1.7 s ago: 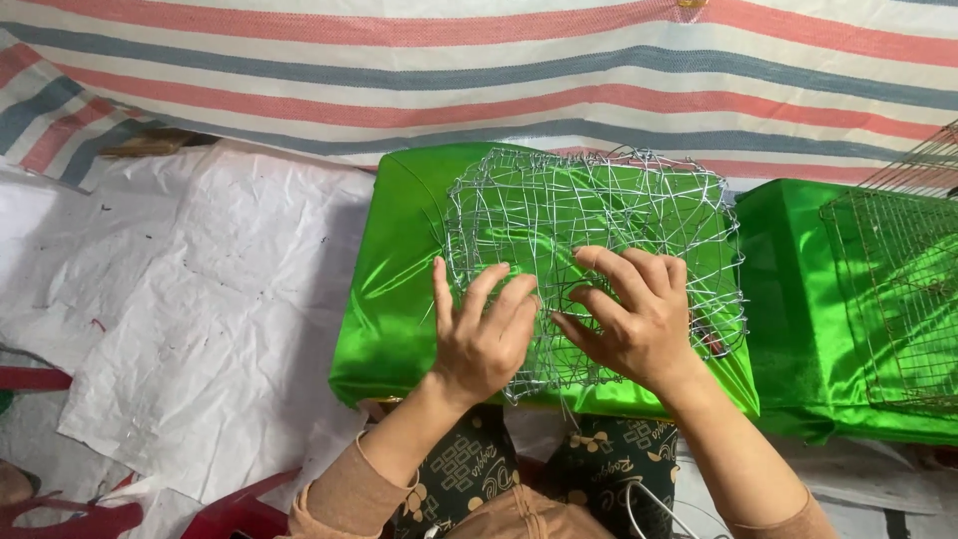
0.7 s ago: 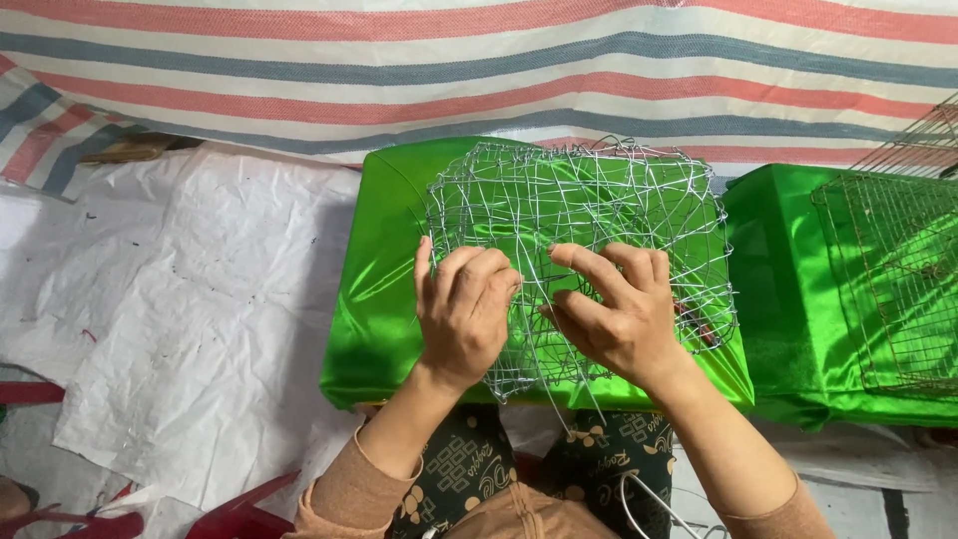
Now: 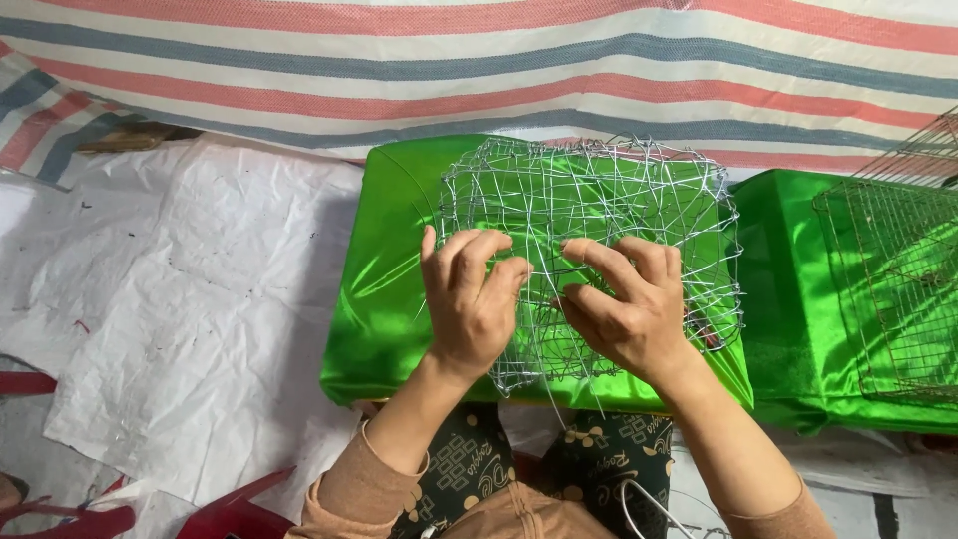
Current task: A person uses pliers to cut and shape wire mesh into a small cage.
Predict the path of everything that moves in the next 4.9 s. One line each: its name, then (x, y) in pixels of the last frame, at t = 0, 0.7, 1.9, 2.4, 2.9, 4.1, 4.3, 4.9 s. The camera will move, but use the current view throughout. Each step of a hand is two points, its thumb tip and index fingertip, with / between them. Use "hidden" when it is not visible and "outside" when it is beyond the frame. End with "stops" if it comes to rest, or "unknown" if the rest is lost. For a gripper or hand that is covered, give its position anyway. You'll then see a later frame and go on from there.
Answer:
silver wire mesh cage: (587, 259) (589, 256) (587, 258) (586, 257) (590, 256) (581, 258) (576, 260) (588, 192)
left hand: (527, 260)/(524, 267) (523, 305)/(530, 289) (533, 297)/(519, 295) (534, 317)/(521, 276) (533, 307)/(515, 267) (503, 299)/(487, 276) (498, 308)/(430, 262) (504, 272)/(463, 226)
right hand: (565, 279)/(573, 294) (562, 285)/(569, 292) (578, 319)/(587, 313) (577, 317)/(584, 312) (576, 323)/(585, 312) (902, 365)/(922, 345) (736, 287)/(780, 247) (758, 239)/(773, 186)

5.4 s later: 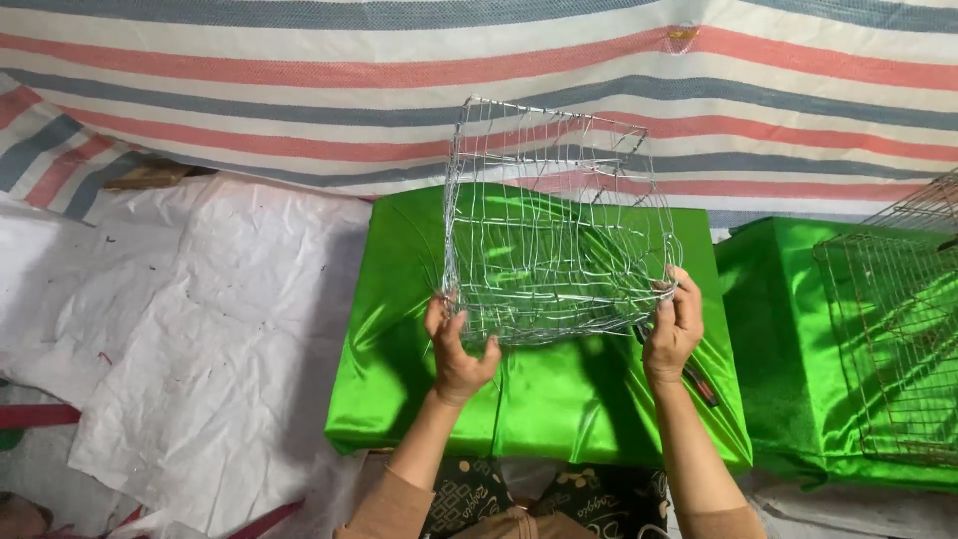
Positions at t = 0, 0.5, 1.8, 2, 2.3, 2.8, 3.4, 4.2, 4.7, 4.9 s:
silver wire mesh cage: (557, 228) (579, 210) (585, 323) (569, 313) (575, 314) (570, 304) (561, 309) (559, 257) stops
left hand: (490, 336)/(468, 308) (494, 348)/(442, 307) (482, 246)/(445, 250) (464, 252)/(424, 227) (430, 293)/(415, 262) (455, 392)/(449, 350) (448, 365)/(409, 306) (446, 324)/(448, 313) (443, 330)/(443, 314) (442, 329)/(421, 296)
right hand: (666, 296)/(654, 284) (648, 327)/(678, 306) (681, 240)/(681, 246) (653, 232)/(655, 250) (741, 251)/(715, 244) (750, 297)/(695, 258) (725, 324)/(700, 274) (651, 326)/(634, 300) (639, 333)/(619, 324) (637, 335)/(663, 311)

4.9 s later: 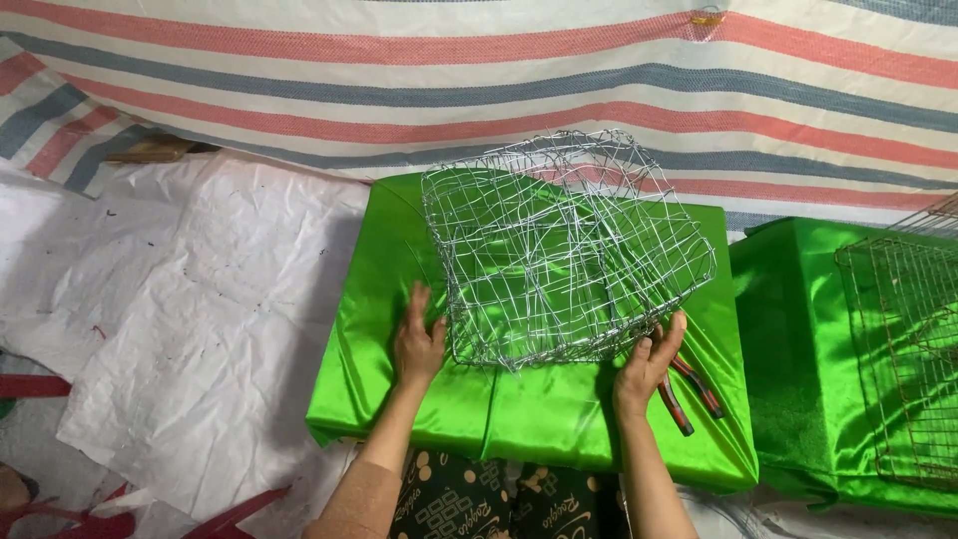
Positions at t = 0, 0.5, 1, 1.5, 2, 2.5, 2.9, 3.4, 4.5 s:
left hand: (442, 318)/(422, 284) (443, 327)/(443, 306) stops
right hand: (645, 335)/(675, 312) (651, 340)/(654, 316) (649, 337)/(651, 313) (651, 337)/(651, 315) (648, 337)/(648, 314) (651, 334)/(647, 312) (652, 339)/(640, 326) (656, 333)/(644, 316) (654, 334)/(649, 316)

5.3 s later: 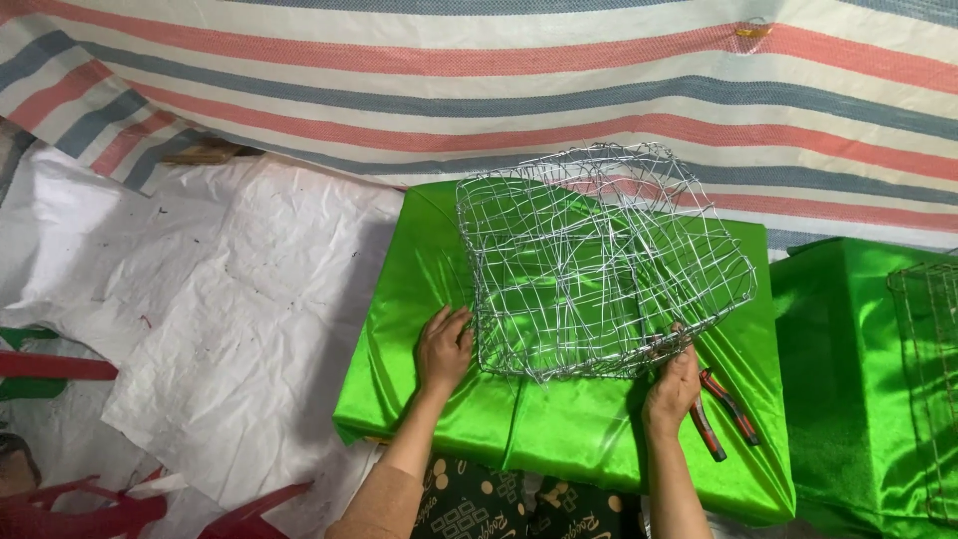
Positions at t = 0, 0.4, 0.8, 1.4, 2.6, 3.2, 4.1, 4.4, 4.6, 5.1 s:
silver wire mesh cage: (597, 262) (596, 262) (593, 261) (593, 263) (593, 265) (605, 255) (534, 315) (543, 309) (537, 301) (575, 258)
left hand: (468, 332)/(470, 316) (467, 331)/(469, 315) (467, 332)/(467, 315) (467, 332)/(468, 316) (508, 289)/(445, 219) (499, 353)/(434, 247) (474, 207)/(480, 170) (361, 259)/(361, 233) (419, 283)/(401, 281) (479, 184)/(466, 171)
right hand: (679, 349)/(677, 327) (681, 352)/(679, 331) (682, 351)/(678, 330) (682, 346)/(668, 324) (780, 309)/(760, 263) (740, 354)/(764, 340) (549, 499)/(604, 439) (723, 376)/(751, 326) (712, 278)/(663, 248) (682, 342)/(693, 288)

